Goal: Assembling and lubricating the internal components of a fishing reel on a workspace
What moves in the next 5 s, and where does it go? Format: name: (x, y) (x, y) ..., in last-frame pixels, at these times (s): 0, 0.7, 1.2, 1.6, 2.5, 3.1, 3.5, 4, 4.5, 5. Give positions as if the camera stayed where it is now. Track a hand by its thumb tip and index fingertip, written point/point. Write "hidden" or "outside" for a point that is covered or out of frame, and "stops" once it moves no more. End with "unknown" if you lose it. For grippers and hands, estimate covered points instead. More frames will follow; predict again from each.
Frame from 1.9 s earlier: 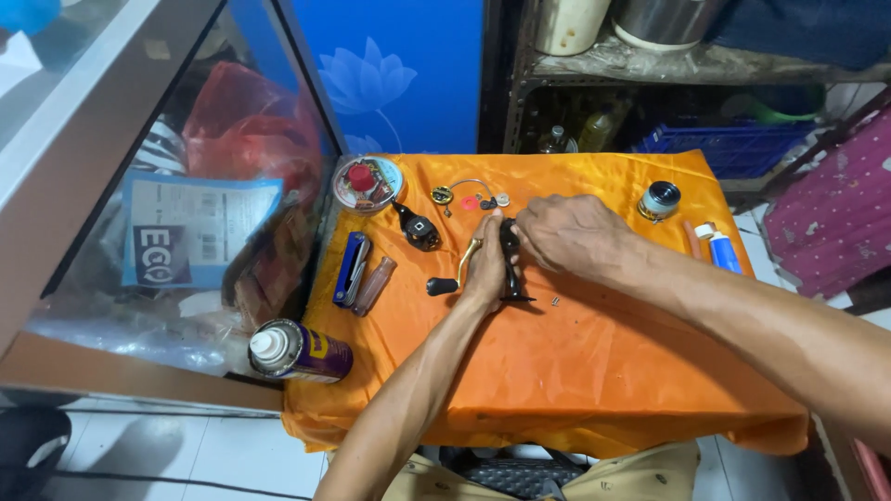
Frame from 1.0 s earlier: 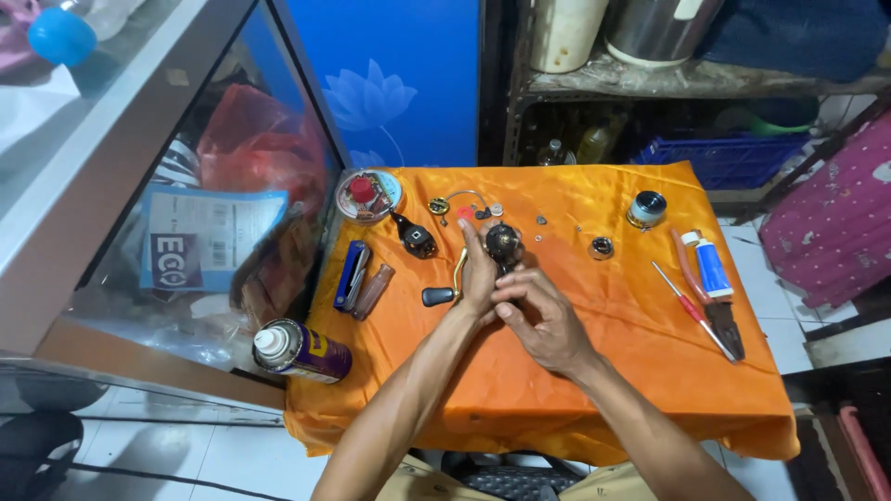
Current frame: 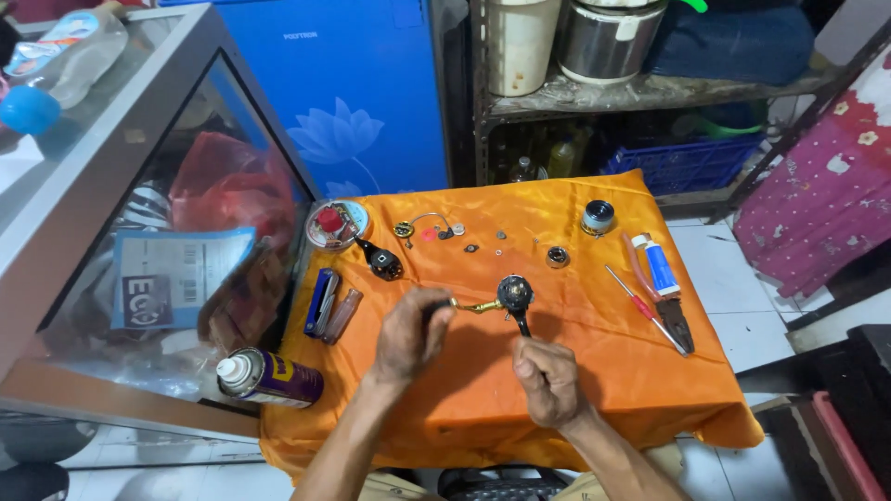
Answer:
black fishing reel body with gold crank handle: (514, 296) (520, 303) (523, 304) (528, 290) (532, 298) (518, 314) (526, 310) (537, 302) (541, 298) (544, 293)
left hand: (448, 317)/(440, 293) (444, 279)/(441, 278) (443, 304)/(445, 298) (466, 350)/(463, 339) (470, 347)/(462, 349) (450, 316)/(446, 322) (455, 339)/(456, 342) (476, 358)/(473, 355) (476, 359)/(469, 356) (475, 347)/(471, 344)
right hand: (522, 361)/(535, 383) (528, 379)/(543, 400) (524, 377)/(540, 398) (526, 357)/(542, 378) (532, 366)/(546, 388) (519, 389)/(537, 409) (524, 382)/(538, 404) (536, 368)/(552, 390) (539, 365)/(552, 390) (547, 361)/(557, 387)

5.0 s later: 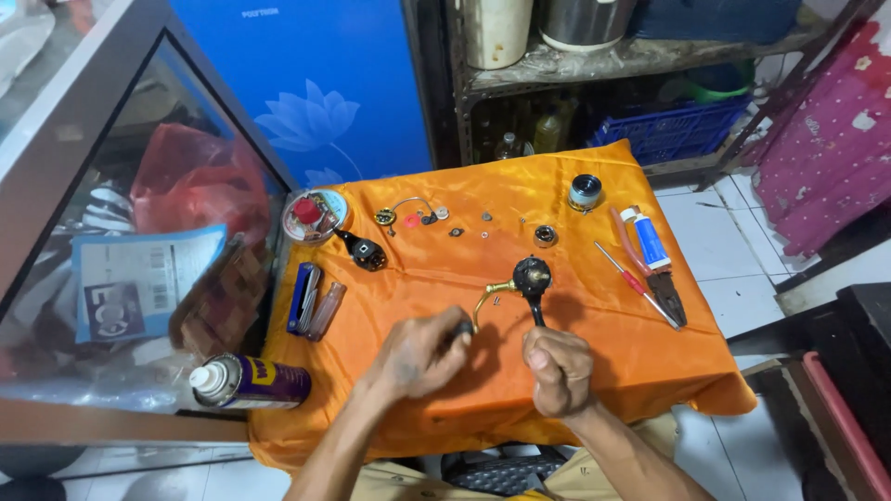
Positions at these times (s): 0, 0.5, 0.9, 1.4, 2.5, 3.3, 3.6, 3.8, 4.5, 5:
black fishing reel body with gold crank handle: (530, 280) (525, 281) (511, 294) (513, 300) (512, 300) (512, 302) (512, 302) (522, 285) (499, 314) (511, 297)
left hand: (462, 339)/(459, 336) (460, 334)/(458, 338) (432, 285)/(433, 291) (434, 288)/(436, 287) (450, 338)/(445, 338) (443, 337)/(444, 334) (442, 304)/(442, 305) (458, 349)/(457, 348) (423, 292)/(424, 294) (442, 321)/(440, 322)
right hand: (536, 351)/(548, 376) (530, 351)/(543, 377) (517, 371)/(534, 393) (509, 376)/(532, 396) (510, 380)/(529, 398) (511, 372)/(533, 392) (509, 379)/(529, 399) (518, 353)/(538, 374) (500, 395)/(524, 416) (510, 383)/(526, 406)

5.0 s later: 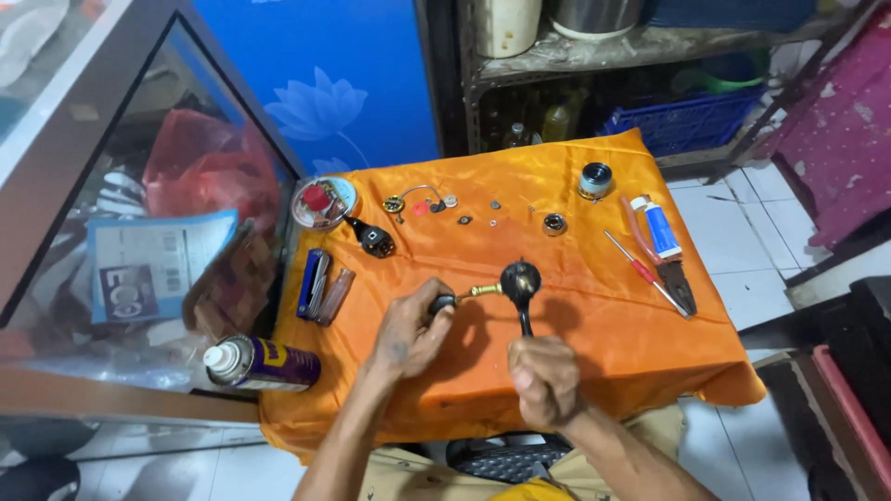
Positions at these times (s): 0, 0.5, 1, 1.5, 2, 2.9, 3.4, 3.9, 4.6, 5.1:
black fishing reel body with gold crank handle: (519, 284) (484, 304) (471, 293) (473, 290) (475, 291) (481, 301) (483, 304) (476, 301) (482, 299) (472, 300)
left hand: (450, 308)/(447, 308) (443, 285)/(517, 266) (454, 258)/(484, 280) (456, 260)/(484, 275) (463, 265)/(486, 279) (480, 273)/(494, 282) (483, 279)/(498, 292) (458, 280)/(478, 289) (471, 276)/(491, 292) (449, 285)/(467, 292)
right hand: (518, 369)/(533, 392) (471, 398)/(494, 407) (518, 308)/(506, 292) (506, 317)/(505, 297) (488, 323)/(467, 302) (488, 315)/(484, 298) (499, 325)/(488, 315) (499, 330)/(481, 318) (499, 331)/(481, 310) (487, 361)/(488, 305)

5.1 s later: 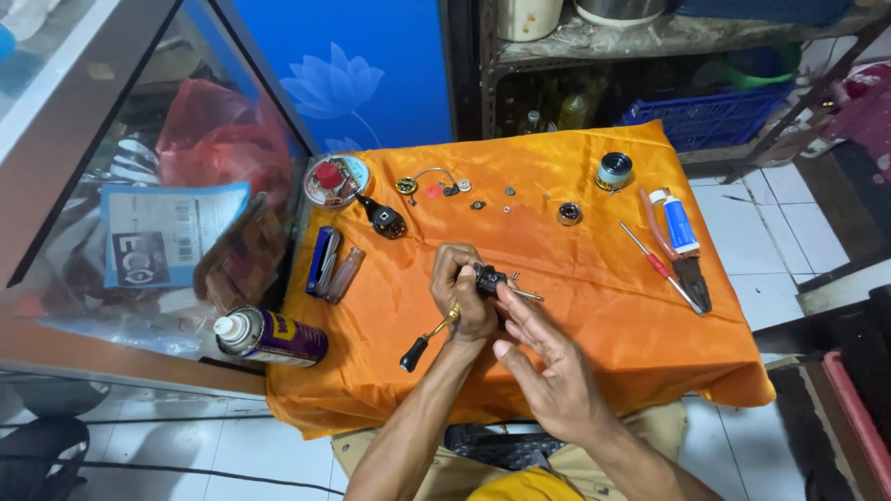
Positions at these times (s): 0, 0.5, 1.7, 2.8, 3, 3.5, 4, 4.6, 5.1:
black fishing reel body with gold crank handle: (486, 284) (477, 284) (499, 301) (500, 310) (501, 309) (485, 295) (472, 296) (484, 298) (499, 307)
left hand: (464, 268)/(480, 276) (456, 267)/(469, 275) (510, 267)/(517, 282) (518, 285)/(530, 292) (518, 278)/(534, 284) (469, 271)/(487, 281) (446, 283)/(463, 286) (465, 273)/(482, 286) (510, 275)/(523, 284)
right hand: (498, 346)/(502, 290) (489, 354)/(488, 296) (527, 313)/(508, 304) (528, 321)/(518, 315) (526, 334)/(513, 321) (500, 324)/(488, 314) (475, 376)/(486, 308) (515, 339)/(497, 310) (529, 322)/(514, 312)

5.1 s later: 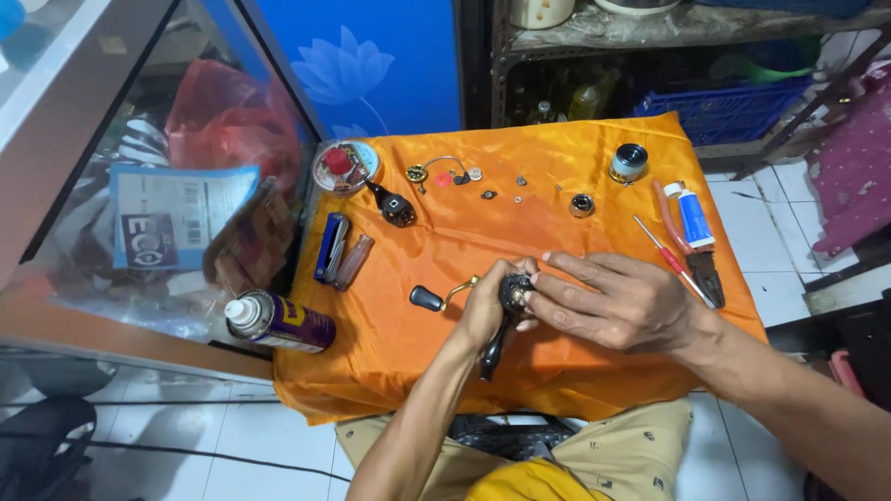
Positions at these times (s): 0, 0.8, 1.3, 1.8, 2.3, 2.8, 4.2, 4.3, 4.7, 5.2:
black fishing reel body with gold crank handle: (512, 296) (515, 310) (518, 307) (521, 313) (518, 322) (519, 323) (491, 293) (490, 290) (484, 291) (494, 289)
left hand: (525, 265)/(537, 274) (529, 282)/(535, 297) (528, 275)/(537, 292) (536, 288)/(539, 304) (536, 295)/(537, 310) (537, 295)/(537, 313) (468, 279)/(482, 282) (466, 277)/(479, 281) (462, 276)/(473, 281) (476, 265)/(488, 279)
right hand: (548, 310)/(532, 300) (543, 325)/(535, 319) (542, 330)/(532, 321) (545, 328)/(542, 322) (541, 332)/(539, 322) (544, 334)/(537, 330) (503, 350)/(504, 309) (500, 357)/(508, 305) (492, 365)/(500, 302) (530, 323)/(507, 302)

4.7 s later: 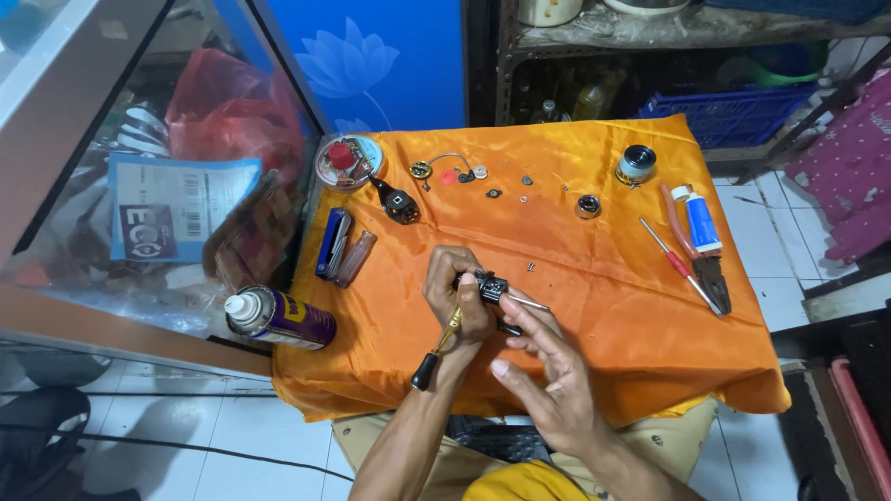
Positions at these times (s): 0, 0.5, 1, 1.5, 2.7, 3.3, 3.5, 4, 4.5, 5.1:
black fishing reel body with gold crank handle: (490, 291) (498, 288) (520, 295) (514, 300) (489, 289) (483, 292) (488, 290) (520, 299) (518, 303) (510, 285)
left hand: (468, 275)/(478, 280) (481, 263)/(493, 279) (527, 265)/(537, 282) (531, 274)/(536, 287) (464, 275)/(477, 277) (458, 277)/(472, 278) (467, 268)/(477, 280) (525, 265)/(531, 275) (534, 276)/(535, 286) (504, 256)/(516, 269)
right hand: (496, 366)/(505, 302) (536, 325)/(513, 302) (554, 306)/(547, 304) (545, 312)/(539, 305) (499, 362)/(505, 304) (503, 361)/(498, 306) (516, 329)/(505, 306) (556, 316)/(552, 312) (546, 312)/(545, 305) (524, 317)/(517, 302)

